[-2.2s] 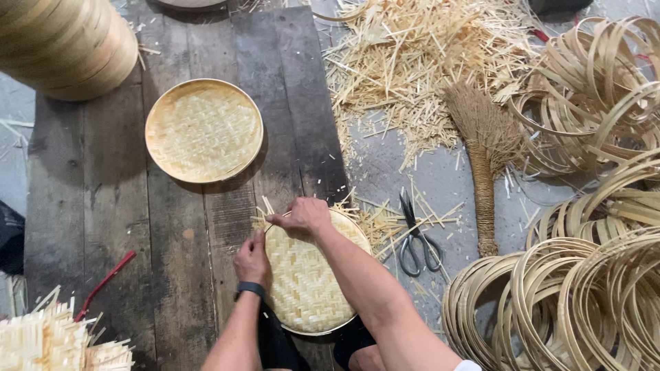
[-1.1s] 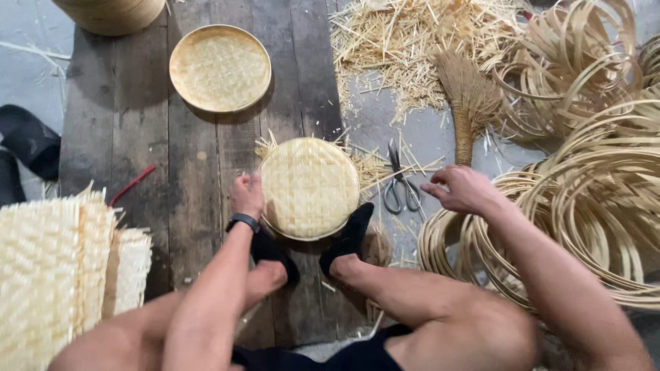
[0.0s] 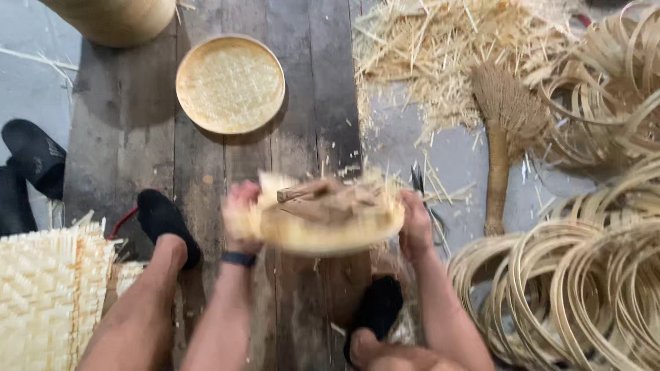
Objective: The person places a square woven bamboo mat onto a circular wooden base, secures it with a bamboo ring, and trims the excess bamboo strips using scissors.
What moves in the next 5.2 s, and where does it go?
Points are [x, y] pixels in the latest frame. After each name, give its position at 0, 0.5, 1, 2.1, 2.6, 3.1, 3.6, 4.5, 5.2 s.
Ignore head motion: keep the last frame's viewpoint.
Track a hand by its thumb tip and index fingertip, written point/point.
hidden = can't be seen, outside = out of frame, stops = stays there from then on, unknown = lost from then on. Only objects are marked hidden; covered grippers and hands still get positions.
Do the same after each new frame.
round woven bamboo tray: [322, 229] [323, 235] [317, 238] [319, 239] [318, 241] [314, 241] stops
circular wooden base: [325, 202] [326, 233] [319, 238] [321, 239] [321, 241] [315, 241] stops
metal scissors: [423, 201] [423, 201] [414, 221] [385, 227] [389, 229] [392, 230] [394, 231] [386, 229] [380, 236]
left hand: [236, 188]/[264, 191] [302, 219]/[276, 204] [313, 225]/[324, 197] [348, 266]/[315, 210] [337, 283]/[324, 217] [332, 279]/[326, 216] [339, 271]/[333, 221] [316, 282]/[341, 245] [317, 281]/[345, 248]
right hand: [420, 192]/[386, 191] [401, 226]/[410, 223] [401, 234]/[403, 233] [388, 234]/[399, 229] [393, 239]/[400, 236] [397, 236]/[402, 236] [399, 238]/[404, 234] [382, 238]/[400, 240] [379, 249]/[396, 254]

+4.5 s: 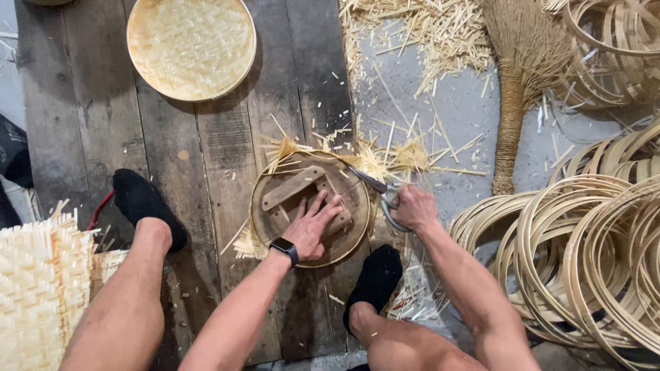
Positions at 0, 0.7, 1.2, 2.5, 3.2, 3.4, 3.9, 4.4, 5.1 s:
metal scissors: [384, 192] [378, 200] [370, 184] [375, 187] [370, 184] [385, 187] [382, 189] [379, 188] [376, 197]
left hand: [315, 247]/[339, 208] [317, 247]/[343, 212] [351, 210]/[315, 189] [324, 251]/[327, 207] [346, 214]/[309, 178] [343, 224]/[317, 179] [336, 243]/[333, 190] [329, 246]/[341, 200] [318, 251]/[341, 217]
right hand: [384, 198]/[403, 198] [381, 209]/[399, 213] [374, 191]/[391, 174] [379, 195]/[395, 187] [379, 195]/[382, 177] [390, 199]/[404, 188] [390, 196]/[400, 189] [382, 195]/[396, 184] [376, 206]/[394, 190]

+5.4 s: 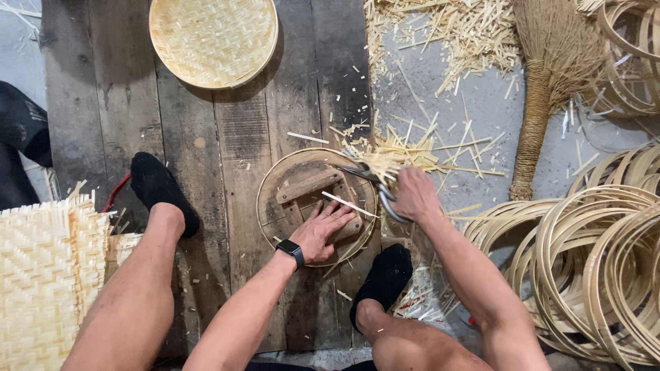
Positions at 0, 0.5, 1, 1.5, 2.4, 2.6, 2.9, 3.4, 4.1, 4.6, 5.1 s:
metal scissors: [378, 183] [390, 181] [408, 172] [409, 192] [467, 195] [477, 236] [496, 151] [434, 181] stops
left hand: [328, 246]/[354, 213] [319, 251]/[353, 222] [317, 251]/[346, 230] [340, 242]/[351, 211] [334, 248]/[349, 216] [336, 248]/[349, 216] [338, 248]/[349, 216] [339, 158]/[329, 159] [350, 162]/[338, 160] [276, 174]/[269, 175] [264, 210]/[265, 214]
right hand: [385, 192]/[405, 185] [393, 192]/[412, 178] [405, 186]/[419, 184] [404, 202]/[420, 206] [458, 197]/[476, 195] [470, 227]/[490, 226] [491, 165]/[510, 176] [379, 209]/[382, 206] [369, 208]/[372, 211] [432, 192]/[446, 187] [366, 224]/[370, 221]

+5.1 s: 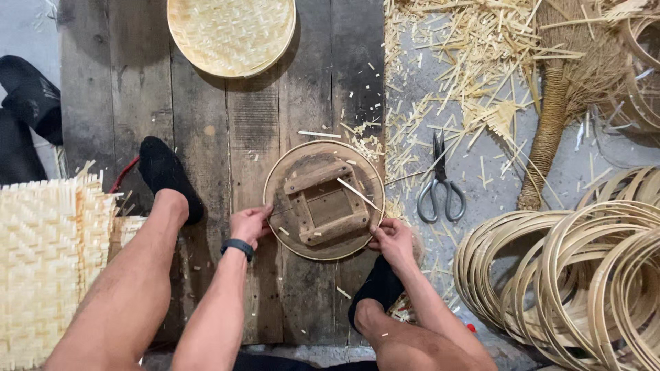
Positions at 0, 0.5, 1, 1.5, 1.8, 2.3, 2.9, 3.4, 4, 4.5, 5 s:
round woven bamboo tray: [324, 200] [335, 183] [333, 185] [365, 166] [391, 181] [278, 135] [328, 181] [339, 166] [239, 14] [231, 18] [195, 35]
circular wooden base: [324, 201] [335, 184] [335, 184] [379, 174] [393, 193] [374, 205] [366, 240] [323, 241] [346, 201] [350, 214] [354, 211]
left hand: [270, 204]/[270, 208] [303, 226]/[300, 226] [299, 217]/[295, 221] [341, 207]/[330, 180] [362, 218]/[351, 179] [201, 123]/[213, 135] [278, 131]/[277, 135] [384, 231]/[383, 203] [258, 93]/[271, 84] [261, 82]/[268, 77] [235, 98]/[237, 91]
right hand: [371, 225]/[375, 222] [380, 208]/[383, 207] [380, 203]/[399, 192] [358, 184]/[371, 168] [386, 200]/[384, 185] [410, 207]/[383, 194] [391, 232]/[377, 236] [398, 230]/[383, 231] [400, 236]/[387, 242] [405, 248]/[390, 257] [407, 245]/[390, 253]

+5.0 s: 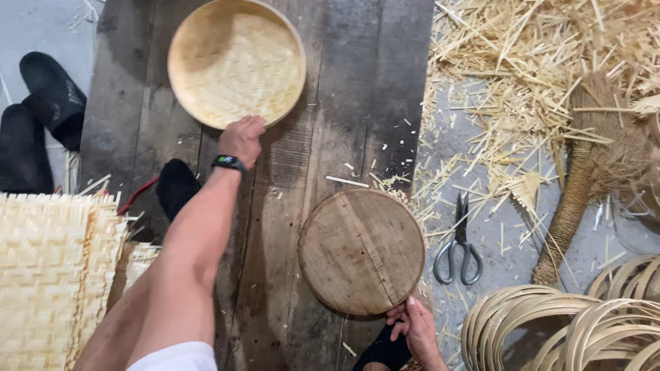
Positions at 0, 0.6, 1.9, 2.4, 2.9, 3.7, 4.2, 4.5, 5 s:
round woven bamboo tray: [237, 64] [199, 78] stops
circular wooden base: [362, 251] [367, 238] [348, 197] [348, 197] [348, 197] [348, 197] [348, 197] [348, 197] hidden
square woven bamboo mat: [43, 280] [43, 280] outside outside [312, 214] [345, 229] [373, 236] [366, 227] [345, 231]
left hand: [261, 126]/[264, 119] [197, 155]/[185, 123] [76, 284]/[61, 289] outside [289, 273]/[285, 256] [290, 222]/[274, 227] [344, 280]/[343, 275] [314, 252]/[308, 259] [289, 227]/[277, 218]
right hand: [411, 294]/[392, 299] [421, 278]/[400, 280] [373, 256]/[363, 259] [374, 254]/[364, 254] [440, 242]/[410, 236] [386, 251]/[416, 233] [343, 266]/[351, 234] [344, 269]/[351, 236] [350, 268]/[359, 236]

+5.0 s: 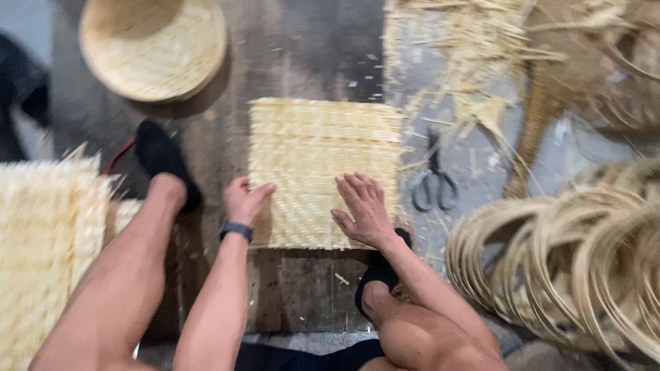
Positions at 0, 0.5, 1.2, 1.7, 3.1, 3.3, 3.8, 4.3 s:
square woven bamboo mat: [324, 173] [305, 177] [305, 169] [301, 172] [328, 181] stops
single bamboo ring: hidden hidden hidden hidden outside [486, 173] [370, 118] [371, 191]
bundle of bamboo rings: [614, 278] outside outside outside outside stops
left hand: [272, 185]/[259, 179] [263, 186]/[244, 177] [264, 183]/[239, 175] [264, 182]/[238, 174] [361, 177]/[333, 136] [424, 224]/[428, 204] [265, 117]/[284, 128] [300, 132]/[305, 156]
right hand: [335, 211]/[340, 179] [594, 296]/[634, 290] [568, 285]/[593, 279] outside outside [521, 236]/[507, 225] [481, 113]/[469, 96] [380, 122]/[413, 110]

